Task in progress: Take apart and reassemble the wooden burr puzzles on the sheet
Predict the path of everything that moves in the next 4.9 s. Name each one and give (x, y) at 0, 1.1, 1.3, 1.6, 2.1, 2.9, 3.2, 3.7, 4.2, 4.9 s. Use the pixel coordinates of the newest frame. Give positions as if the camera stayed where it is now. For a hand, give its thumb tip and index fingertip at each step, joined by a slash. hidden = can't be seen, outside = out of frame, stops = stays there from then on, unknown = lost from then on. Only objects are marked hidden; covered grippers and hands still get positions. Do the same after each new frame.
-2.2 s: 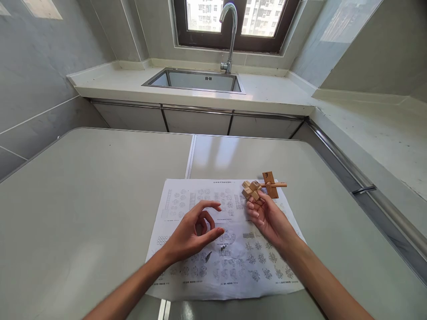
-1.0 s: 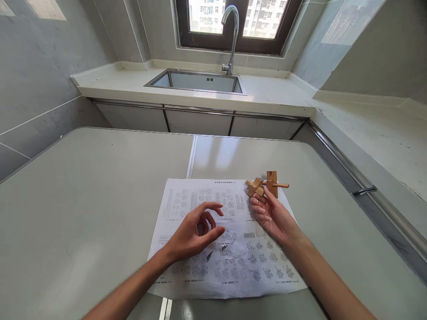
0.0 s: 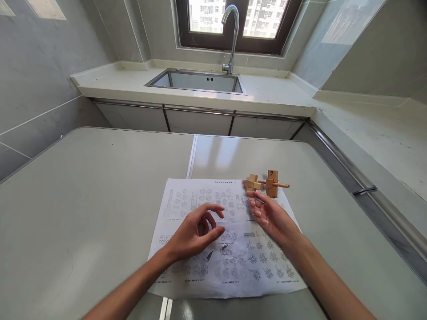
left hand: (225, 228)/(225, 212) (225, 225)/(222, 230) (225, 225)/(222, 231) (225, 224)/(222, 230) (226, 221)/(222, 226) (216, 214)/(212, 222) (200, 201)/(197, 207) stops
right hand: (256, 192)/(251, 194) (234, 214)/(237, 219) (237, 213)/(238, 218) (239, 212)/(240, 217) (239, 211)/(241, 217) (238, 211)/(240, 217) (238, 210)/(240, 216) (238, 209)/(240, 215) (244, 203)/(244, 208) (271, 190)/(270, 191)

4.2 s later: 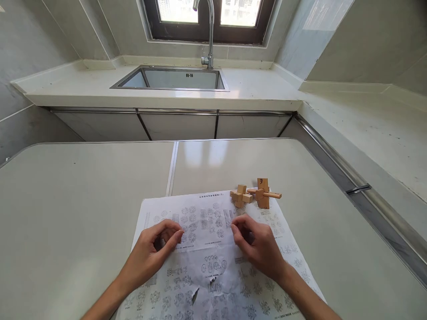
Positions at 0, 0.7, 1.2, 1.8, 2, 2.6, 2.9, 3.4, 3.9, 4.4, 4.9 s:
flat notched wooden puzzle slat marked 3: (263, 192) (263, 192) (262, 190) (266, 185) (255, 191) (206, 244) (208, 243) (207, 240) (208, 238) (200, 242) (198, 244)
flat C-shaped wooden puzzle slat marked 1: hidden hidden hidden (269, 192) (255, 202) (207, 259) (207, 254) (207, 249) (208, 247) (205, 250) (205, 256)
flat slotted wooden puzzle slat marked 2: (268, 194) (268, 194) (267, 194) (267, 191) (254, 198) (206, 248) (205, 247) (205, 243) (204, 242) (207, 243) (209, 249)
left hand: (183, 234)/(182, 239) (182, 232)/(180, 237) (183, 233)/(180, 238) (184, 233)/(182, 238) (183, 234)/(182, 238) (193, 249)/(193, 247) (194, 247)/(194, 247) (195, 243)/(196, 245) (195, 242)/(195, 240) (198, 251)/(202, 245) (196, 251)/(201, 248)
right hand: (234, 228)/(234, 234) (263, 208)/(262, 208) (277, 190)/(272, 196) (289, 200)/(282, 211) (280, 206)/(274, 220) (228, 247)/(226, 257) (221, 243)/(217, 245) (219, 238)/(217, 243) (219, 237)/(217, 242) (217, 241)/(215, 246) (204, 290)/(212, 229)

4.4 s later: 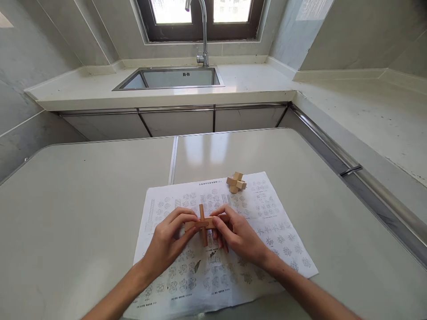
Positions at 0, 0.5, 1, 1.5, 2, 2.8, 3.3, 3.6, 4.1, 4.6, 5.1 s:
flat notched wooden puzzle slat marked 3: (199, 224) (198, 225) (195, 223) (179, 205) (180, 208) (192, 230) (190, 232) (187, 228) (187, 229) (190, 226) (196, 232)
flat slotted wooden puzzle slat marked 2: (206, 224) (208, 229) (203, 226) (188, 209) (186, 210) (197, 238) (194, 245) (190, 247) (189, 251) (189, 247) (186, 260)
left hand: (196, 227)/(200, 223) (195, 227)/(199, 224) (191, 225)/(197, 224) (179, 207)/(174, 216) (178, 206)/(177, 215) (191, 225)/(187, 234) (189, 224)/(183, 233) (186, 220)/(180, 229) (185, 222)/(181, 231) (188, 220)/(182, 230) (194, 227)/(186, 238)
right hand: (213, 216)/(212, 223) (202, 258)/(207, 205) (207, 248)/(210, 206) (207, 247)/(205, 207) (205, 249)/(202, 213) (209, 240)/(205, 241) (208, 246)/(202, 249) (205, 251)/(201, 253) (207, 250)/(199, 256) (198, 256)/(196, 248) (203, 255)/(185, 258)

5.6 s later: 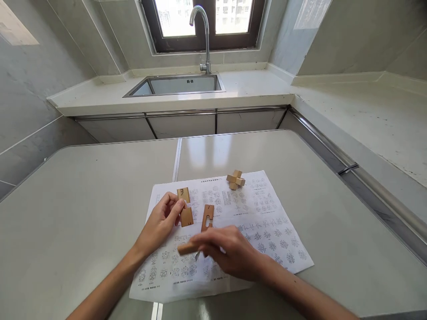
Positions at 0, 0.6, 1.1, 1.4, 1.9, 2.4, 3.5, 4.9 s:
flat notched wooden puzzle slat marked 3: (185, 207) (195, 223) (199, 224) (204, 222) hidden hidden (161, 193) (159, 192)
flat C-shaped wooden puzzle slat marked 1: (207, 220) (207, 220) (207, 220) (209, 221) (209, 218) hidden (167, 196) (167, 196)
flat slotted wooden puzzle slat marked 2: (191, 248) (223, 231) (220, 228) (219, 227) (216, 224) (190, 210) (176, 201) (175, 198)
left hand: (185, 200)/(181, 210) (200, 214)/(190, 224) (201, 216)/(193, 219) (223, 236)/(213, 209) (223, 232)/(217, 203) (191, 219)/(200, 199) (162, 212)/(157, 187) (161, 204)/(155, 184)
right hand: (202, 244)/(195, 244) (219, 210)/(224, 223) (216, 210)/(219, 208) (216, 208)/(220, 207) (220, 206)/(221, 207) (220, 209)/(220, 208) (223, 209)/(221, 209) (237, 189)/(239, 179)

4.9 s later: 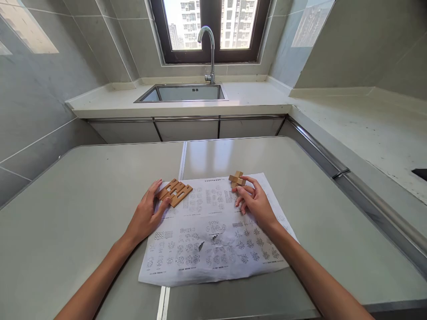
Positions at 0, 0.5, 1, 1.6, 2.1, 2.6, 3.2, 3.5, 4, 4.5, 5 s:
pale wooden puzzle bar with wide notch: (237, 181) (230, 185) (212, 207) (215, 204) (213, 201) (214, 199) (218, 197) (220, 201) (217, 198) stops
pale notched wooden puzzle bar: hidden hidden hidden (203, 207) (203, 204) (200, 198) (203, 201) (205, 204) (206, 205) (207, 208) (223, 190)
pale wooden puzzle bar with square notch: hidden hidden hidden (210, 220) (208, 215) (200, 205) (203, 209) (207, 214) (208, 215) (211, 218) (207, 210)
left hand: (169, 198)/(164, 181) (182, 203)/(185, 190) (214, 224)/(213, 199) (215, 228)/(208, 206) (212, 223)/(206, 205) (202, 208)/(202, 197) (205, 214)/(204, 198) (210, 220)/(206, 199) (212, 222)/(206, 200) (215, 227)/(209, 203) (213, 221)/(205, 201)
right hand: (239, 186)/(241, 178) (238, 186)/(235, 191) (225, 206)/(224, 212) (213, 213)/(214, 211) (212, 219)/(210, 204) (214, 210)/(214, 205) (221, 206)/(221, 201) (221, 211)/(220, 207) (223, 208)/(220, 204) (217, 215)/(213, 208) (227, 198)/(226, 199)

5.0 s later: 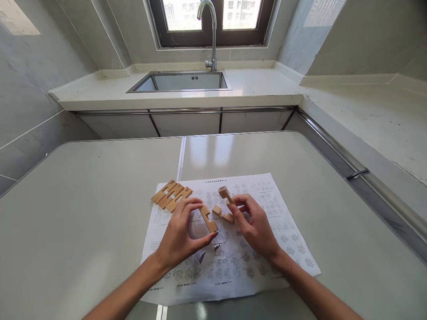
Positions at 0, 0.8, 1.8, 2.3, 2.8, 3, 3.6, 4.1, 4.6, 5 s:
pale wooden puzzle bar with wide notch: (223, 214) (223, 214) (213, 218) (213, 218) (209, 223) (196, 226) (149, 227) (154, 224) (157, 223) (158, 225)
pale notched wooden puzzle bar: (227, 196) (226, 207) (219, 214) (217, 214) (214, 221) (202, 223) (154, 221) (160, 217) (164, 217) (164, 218)
pale wooden puzzle bar with square notch: (208, 219) (211, 220) (206, 223) (206, 223) (201, 226) (187, 229) (141, 233) (147, 228) (150, 229) (151, 231)
left hand: (215, 232)/(206, 209) (215, 231)/(212, 207) (214, 228)/(212, 207) (214, 228)/(214, 207) (216, 232)/(213, 210) (202, 234)/(198, 210) (163, 230)/(145, 210) (170, 223)/(152, 205) (173, 223)/(154, 206) (143, 191)/(139, 194)
right hand: (231, 206)/(230, 207) (229, 212)/(233, 215) (223, 219)/(224, 218) (221, 220)/(218, 220) (220, 223)/(216, 225) (221, 221)/(217, 222) (220, 222)/(218, 225) stops

